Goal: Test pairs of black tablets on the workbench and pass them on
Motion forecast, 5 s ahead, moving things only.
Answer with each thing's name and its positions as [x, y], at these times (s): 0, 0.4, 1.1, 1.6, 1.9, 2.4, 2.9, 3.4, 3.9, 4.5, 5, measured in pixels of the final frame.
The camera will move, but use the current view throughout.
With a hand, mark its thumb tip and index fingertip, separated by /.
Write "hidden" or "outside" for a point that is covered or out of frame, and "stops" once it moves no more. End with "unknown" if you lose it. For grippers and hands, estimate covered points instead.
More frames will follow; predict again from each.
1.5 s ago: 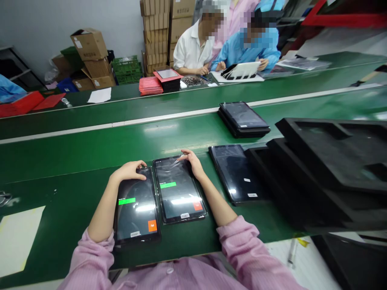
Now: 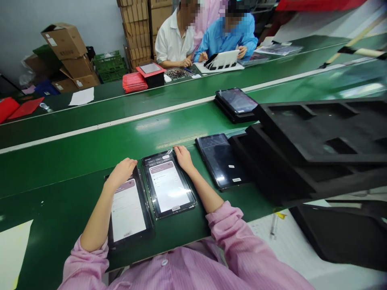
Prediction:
left hand: [135, 160]/[137, 167] [143, 165]/[146, 158] [131, 170]/[133, 152] [129, 189]/[136, 160] [119, 162]/[121, 149] [132, 193]/[135, 161] [133, 197]/[138, 164] [132, 194]/[142, 178] [132, 194]/[141, 175] stops
right hand: [174, 146]/[172, 151] [178, 144]/[168, 148] [166, 155]/[174, 141] [170, 174]/[170, 146] [178, 153]/[182, 141] [175, 173]/[175, 154] [178, 168]/[178, 162] [177, 170]/[179, 164] [178, 170]/[178, 162] stops

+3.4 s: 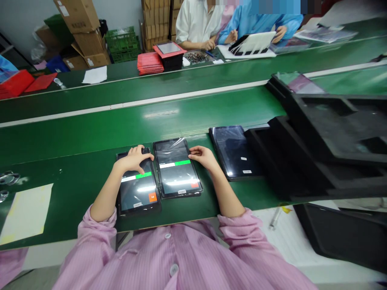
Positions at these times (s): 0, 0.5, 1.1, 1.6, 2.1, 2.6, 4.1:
left hand: [142, 173]/[152, 160] [142, 173]/[151, 157] [143, 174]/[152, 158] [142, 174]/[151, 158] [141, 174]/[151, 157] [145, 162]/[149, 148] [143, 152]/[145, 150]

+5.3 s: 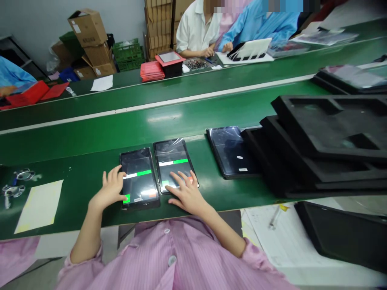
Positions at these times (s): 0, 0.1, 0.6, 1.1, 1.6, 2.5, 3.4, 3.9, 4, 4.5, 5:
left hand: [123, 197]/[125, 177] [127, 193]/[129, 171] [155, 162]/[153, 156] [153, 159]/[153, 157] [152, 156]/[152, 156] [104, 147]/[109, 147] [120, 147]/[123, 149] [120, 147]/[123, 149] [120, 147]/[123, 150] [120, 146]/[122, 150] [116, 147]/[122, 149]
right hand: [169, 201]/[165, 188] [171, 187]/[168, 175] [186, 146]/[184, 144] [185, 148]/[184, 145] [184, 147]/[187, 139] [190, 139]/[189, 136] [188, 143]/[185, 140] [187, 144]/[185, 145] [187, 146]/[186, 149] [183, 145]/[184, 150] [183, 144]/[181, 147]

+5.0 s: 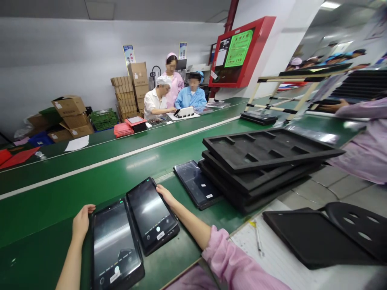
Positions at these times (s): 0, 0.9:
black tablet with protective film: [152, 213] [109, 244]
black tablet: [115, 243] [116, 254]
left hand: [87, 206]/[94, 208] [77, 218]/[96, 202]
right hand: [155, 186]/[155, 189] [123, 213]/[126, 203]

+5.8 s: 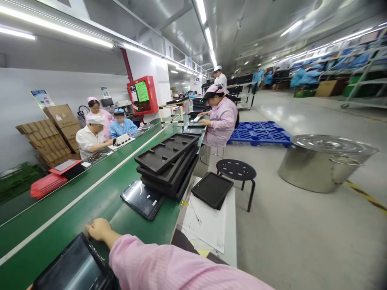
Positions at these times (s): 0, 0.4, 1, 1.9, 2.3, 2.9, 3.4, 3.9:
black tablet with protective film: [71, 270] [71, 270] [71, 270] [84, 279] [94, 268] [90, 264] [89, 262] [87, 265]
black tablet: hidden hidden outside [98, 289] [100, 278] [96, 273] hidden hidden
right hand: [86, 227]/[89, 238] [95, 221]/[97, 223] [91, 224]/[95, 227] [83, 227]/[78, 231] [90, 215]/[85, 220] [84, 213]/[75, 227] [73, 232]/[72, 235] [69, 232]/[70, 239]

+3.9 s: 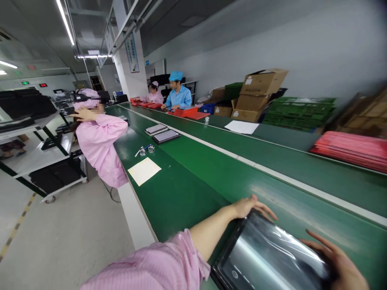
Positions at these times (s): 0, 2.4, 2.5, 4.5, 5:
black tablet with protective film: [273, 259] [272, 253] [271, 254] [275, 268] [273, 254]
left hand: [251, 190]/[276, 220] [257, 192]/[271, 218] [258, 193]/[270, 218] [259, 193]/[266, 214] [258, 193]/[268, 215]
right hand: [333, 243]/[309, 236] [345, 249]/[317, 223] [347, 249]/[315, 224] unknown

